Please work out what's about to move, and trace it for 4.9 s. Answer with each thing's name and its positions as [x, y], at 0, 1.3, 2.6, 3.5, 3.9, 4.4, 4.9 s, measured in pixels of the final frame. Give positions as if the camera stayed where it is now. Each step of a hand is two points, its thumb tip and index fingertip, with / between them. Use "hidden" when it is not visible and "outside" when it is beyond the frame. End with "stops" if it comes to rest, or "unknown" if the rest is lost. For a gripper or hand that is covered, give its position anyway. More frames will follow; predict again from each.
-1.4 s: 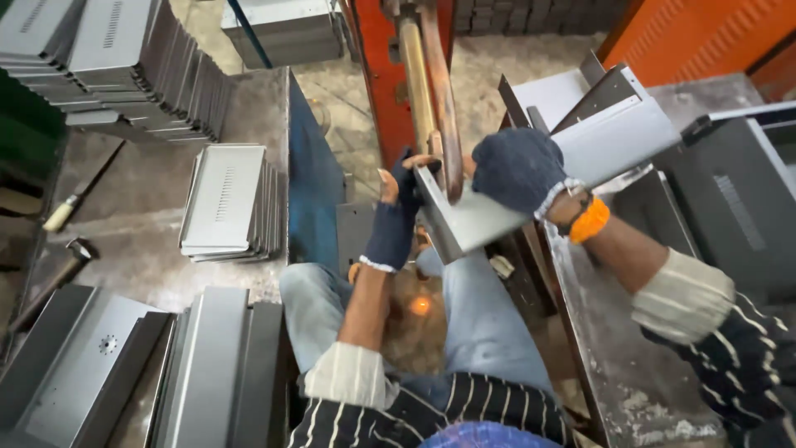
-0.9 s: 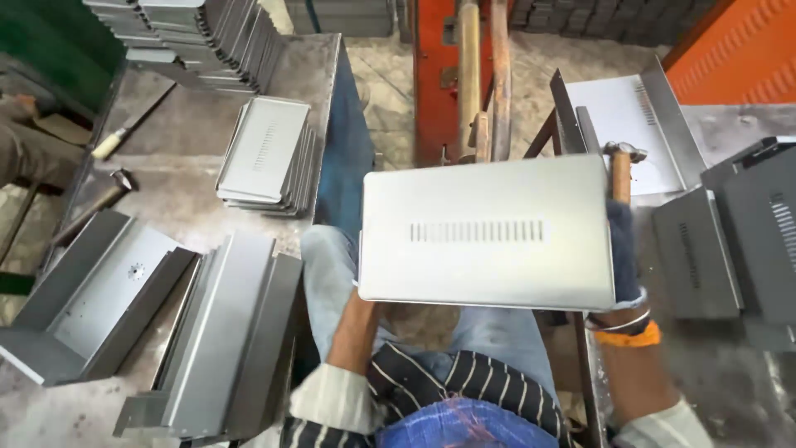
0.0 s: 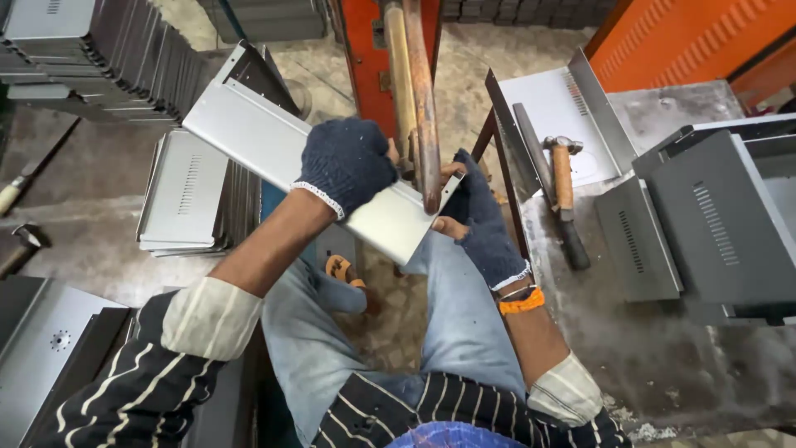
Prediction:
grey sheet-metal enclosure with vented end: [311, 168] [336, 146] [477, 329] outside hidden hidden hidden
grey sheet-metal enclosure body with holes: [224, 404] [224, 404] [224, 404] [224, 404] [224, 404] [115, 432] [365, 134]
left hand: [392, 152]/[374, 162] [413, 129]/[399, 129] [557, 280]/[518, 303] [589, 295]/[586, 264] [354, 268]/[354, 240] [195, 390]/[107, 361] [338, 277]/[298, 244]
right hand: [425, 225]/[445, 164] [466, 159]/[463, 130] [591, 205]/[568, 242] [711, 267]/[703, 265] [384, 312]/[390, 295] [223, 394]/[166, 339] [399, 270]/[415, 217]

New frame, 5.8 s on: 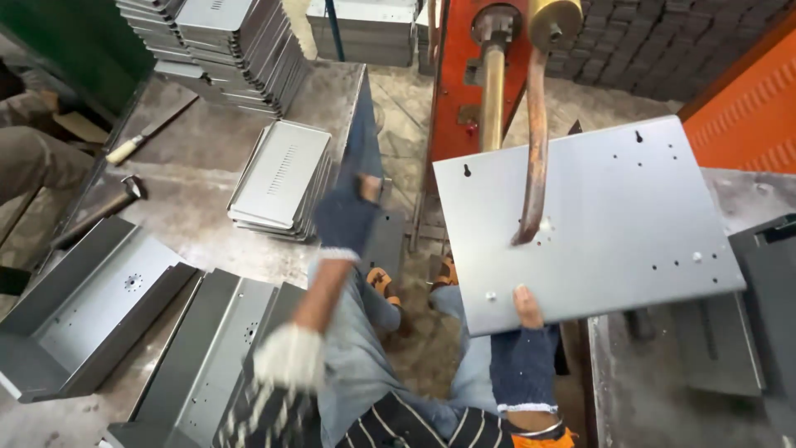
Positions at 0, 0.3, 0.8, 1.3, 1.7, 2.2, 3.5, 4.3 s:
grey sheet-metal enclosure body with holes: [585, 224] [579, 226] [581, 222] [570, 226] [575, 214] [590, 178] [591, 155] [593, 157]
small vented metal end panel: [280, 172] [283, 174] [395, 247] [437, 253] [446, 251] [475, 213] [477, 190] [481, 184]
left hand: [375, 180]/[362, 176] [325, 175]/[322, 166] [413, 261]/[425, 270] [424, 235]/[455, 246] [445, 268]/[458, 248] [507, 291]/[457, 212] [505, 259]/[457, 187] [511, 260]/[463, 186]
right hand: [509, 302]/[529, 280] [498, 314]/[509, 294] [499, 313]/[516, 292] [504, 325]/[514, 296] [507, 311]/[519, 287] [554, 246]/[545, 231] [551, 218]/[537, 206] [557, 218]/[543, 208]

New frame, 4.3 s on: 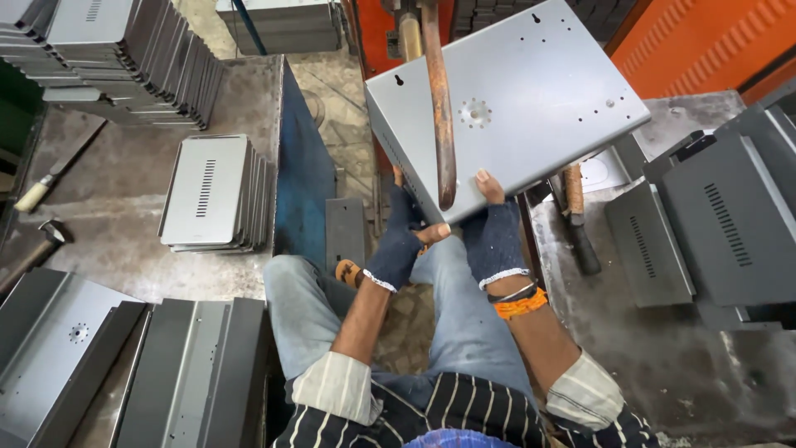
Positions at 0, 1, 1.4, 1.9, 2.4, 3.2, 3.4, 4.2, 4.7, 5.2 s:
grey sheet-metal enclosure body with holes: [507, 109] [486, 138] [484, 154] [502, 118] [503, 110] [508, 109] [503, 114] [463, 114] [415, 110] [420, 108]
small vented metal end panel: [400, 159] [406, 225] [464, 252] [490, 225] [496, 223] [512, 214] [514, 222] [455, 228] [402, 220] [405, 216]
left hand: [450, 229]/[393, 162] [367, 195]/[363, 170] [376, 211]/[380, 180] [405, 197]/[414, 182] [404, 198]/[412, 182] [425, 213]/[425, 178] [425, 224]/[423, 192] [372, 220]/[368, 198] [324, 210]/[327, 195] [354, 214]/[334, 202]
right hand: [485, 178]/[473, 170] [489, 206]/[490, 190] [555, 194]/[550, 166] [575, 169]/[560, 161] [577, 171]/[557, 158] [586, 139]/[557, 136] [584, 148]/[550, 143] [519, 168]/[497, 149] [479, 170]/[478, 153] [500, 174]/[477, 161]

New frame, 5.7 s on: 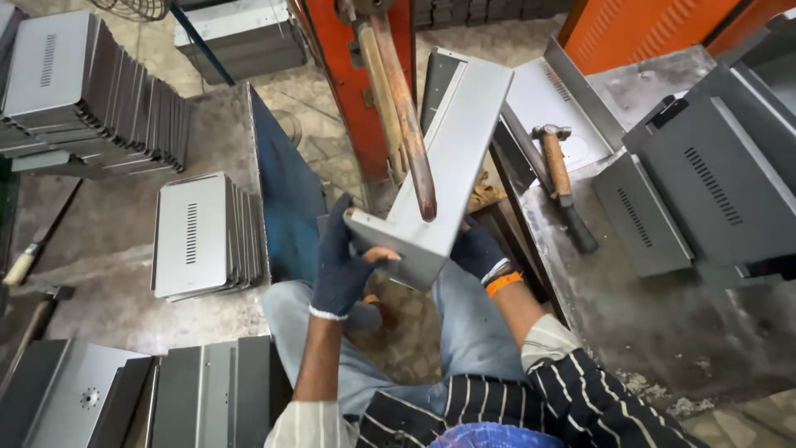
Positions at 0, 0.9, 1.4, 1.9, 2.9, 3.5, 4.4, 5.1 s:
grey sheet-metal enclosure body with holes: [442, 162] [425, 179] [433, 181] [431, 183] [427, 185] [449, 192] [517, 163] [516, 157]
small vented metal end panel: [396, 253] [402, 276] [414, 278] [418, 279] [413, 278] [380, 250] [407, 224] [410, 228]
ball-peen hammer with wooden handle: [555, 164] [559, 165] [489, 366] [513, 327] [502, 290] [532, 175] stops
left hand: [394, 255]/[346, 200] [398, 273]/[348, 237] [412, 274]/[369, 248] [413, 270]/[371, 250] [412, 270]/[364, 241] [360, 227]/[331, 206] [410, 227]/[388, 175] [413, 229]/[393, 183]
right hand: [461, 216]/[451, 213] [550, 195]/[557, 196] [477, 341]/[476, 310] [482, 319]/[484, 282] [497, 264]/[487, 281] [550, 154]/[552, 144] [447, 144]/[474, 160] [446, 151]/[477, 166]

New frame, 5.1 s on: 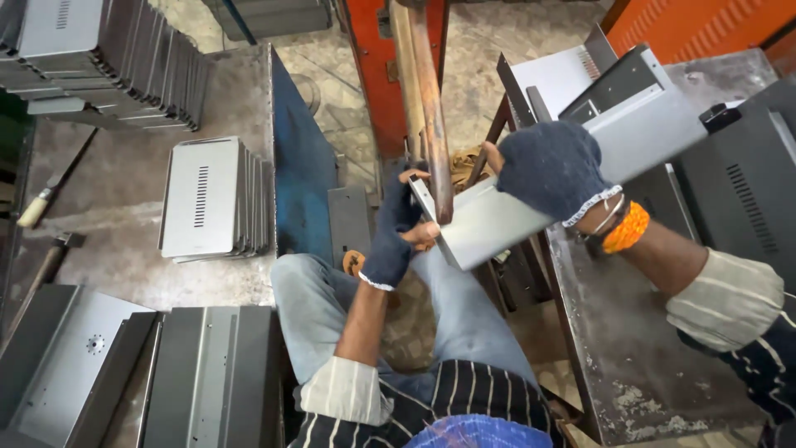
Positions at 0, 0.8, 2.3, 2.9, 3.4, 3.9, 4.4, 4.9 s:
grey sheet-metal enclosure body with holes: [560, 168] [541, 163] [314, 192] [318, 188] [312, 197] [327, 176] [320, 185] [338, 239]
small vented metal end panel: [433, 227] [427, 230] [459, 223] [457, 215] [460, 202] [463, 189] [459, 199] [473, 258]
left hand: [437, 228]/[422, 177] [381, 195]/[416, 171] [397, 163]/[377, 175] [395, 162]/[376, 170] [390, 180]/[380, 180] [405, 154]/[392, 152] [400, 166]/[387, 166] [413, 203]/[392, 209]
right hand: [484, 151]/[514, 171] [477, 144]/[503, 158] [441, 246]/[458, 182] [442, 240]/[458, 181] [451, 242]/[459, 185] [469, 182]/[457, 148] [463, 204]/[458, 179] [474, 270]/[482, 188]

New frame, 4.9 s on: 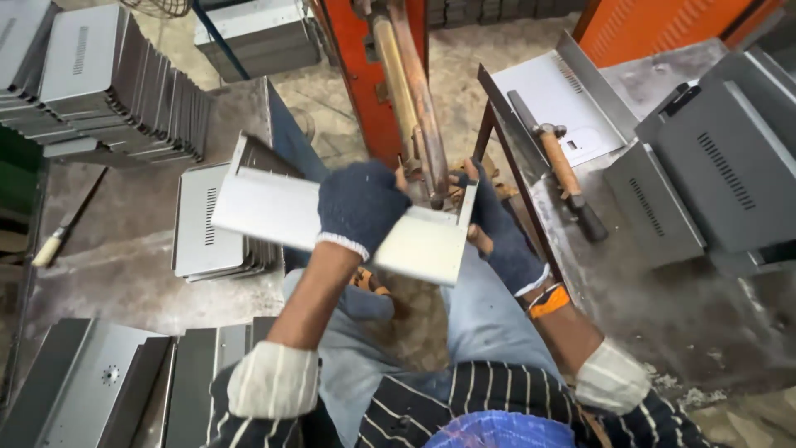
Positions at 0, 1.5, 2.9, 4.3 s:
grey sheet-metal enclosure body with holes: [342, 218] outside hidden hidden
small vented metal end panel: [464, 224] outside hidden hidden
grey sheet-metal enclosure body with holes: [205, 367] [205, 367] [178, 245] [498, 161]
left hand: [406, 181]/[388, 189] [573, 277]/[590, 257] [193, 354]/[99, 385] [236, 217]/[207, 197]
right hand: [464, 230]/[466, 162] outside [297, 336]/[347, 211] [471, 272]/[469, 248]

